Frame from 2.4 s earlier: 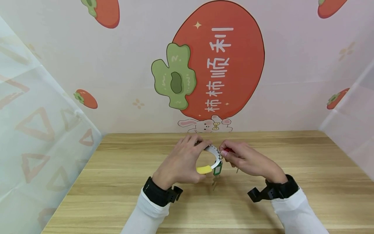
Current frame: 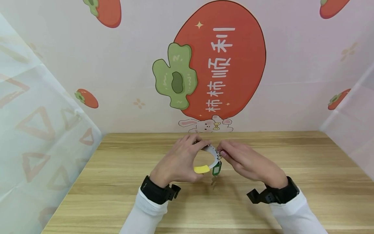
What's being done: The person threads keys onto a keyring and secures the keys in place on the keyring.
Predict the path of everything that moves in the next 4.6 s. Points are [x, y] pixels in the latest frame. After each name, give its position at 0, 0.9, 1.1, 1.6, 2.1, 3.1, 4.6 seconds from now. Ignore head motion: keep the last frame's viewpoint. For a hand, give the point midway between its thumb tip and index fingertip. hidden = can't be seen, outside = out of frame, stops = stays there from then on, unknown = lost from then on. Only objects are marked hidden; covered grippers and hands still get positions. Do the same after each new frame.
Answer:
left hand: [205, 160] [201, 155] [202, 154] [204, 155] [198, 155] [202, 156] [201, 157]

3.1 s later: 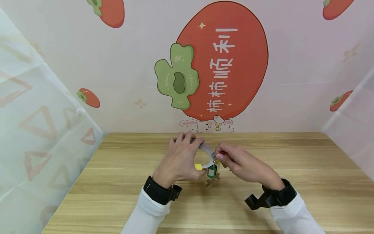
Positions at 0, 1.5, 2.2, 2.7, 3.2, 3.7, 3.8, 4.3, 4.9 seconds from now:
right hand: [214, 160] [218, 159] [217, 159] [217, 157] [218, 158] [218, 159] [218, 159] [217, 157] [216, 152]

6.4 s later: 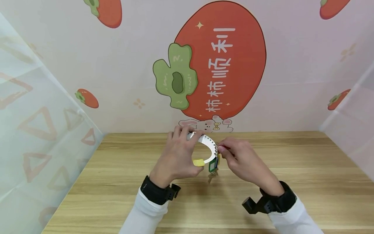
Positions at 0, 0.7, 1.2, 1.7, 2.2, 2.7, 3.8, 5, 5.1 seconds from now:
key with red tag: [226, 148] [222, 151] [222, 154] [222, 154] [221, 154] [222, 155] [224, 157] [226, 153] [226, 152]
left hand: [202, 150] [199, 154] [199, 156] [199, 157] stops
right hand: [215, 152] [213, 157] [214, 159] [213, 159] [213, 160] [213, 161] [214, 163] [216, 161] [216, 159]

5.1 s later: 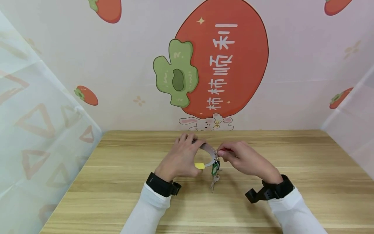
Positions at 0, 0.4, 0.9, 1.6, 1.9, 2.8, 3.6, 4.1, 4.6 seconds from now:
key with red tag: [227, 151] [226, 150] [230, 152] [232, 152] [231, 152] [230, 152] [233, 153] stops

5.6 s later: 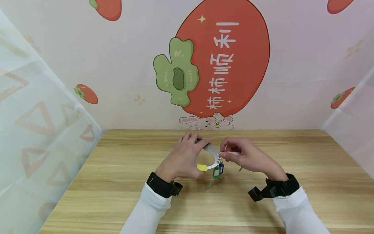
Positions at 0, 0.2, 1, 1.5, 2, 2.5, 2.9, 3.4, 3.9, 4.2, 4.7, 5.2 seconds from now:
large metal keyring with yellow grip and tagged keys: [206, 155] [206, 156] [206, 157] [204, 154] [204, 155] [205, 155] [205, 154] [207, 151] [209, 138] [214, 127] [217, 131] [221, 153]
key with red tag: [233, 153] [233, 154] [234, 154] [234, 153] [231, 161] [222, 159] [221, 163] [225, 163] [227, 160] [225, 158] [227, 164] [233, 193]
left hand: [205, 158] [205, 158] [204, 160] [203, 158] [203, 158] [203, 157] [205, 157] [208, 153] [196, 131] [200, 134] [208, 145] [209, 165]
right hand: [219, 156] [219, 158] [221, 159] [220, 157] [219, 158] [218, 157] [220, 147] [216, 149] [221, 143] [224, 139] [227, 143] [228, 158]

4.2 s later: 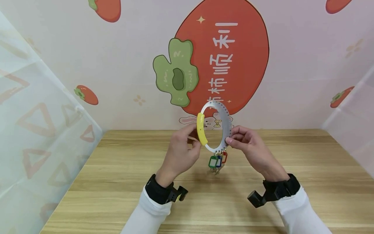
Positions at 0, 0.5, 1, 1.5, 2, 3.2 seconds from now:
large metal keyring with yellow grip and tagged keys: [214, 127] [217, 131] [220, 153] [213, 151] [211, 142] [208, 148]
key with red tag: [224, 158] [227, 164] [233, 193] [221, 176] [220, 173] [220, 171]
left hand: [200, 134] [207, 145] [209, 166] [203, 156] [200, 147] [201, 156]
right hand: [224, 139] [227, 143] [228, 159] [219, 152] [219, 145] [214, 153]

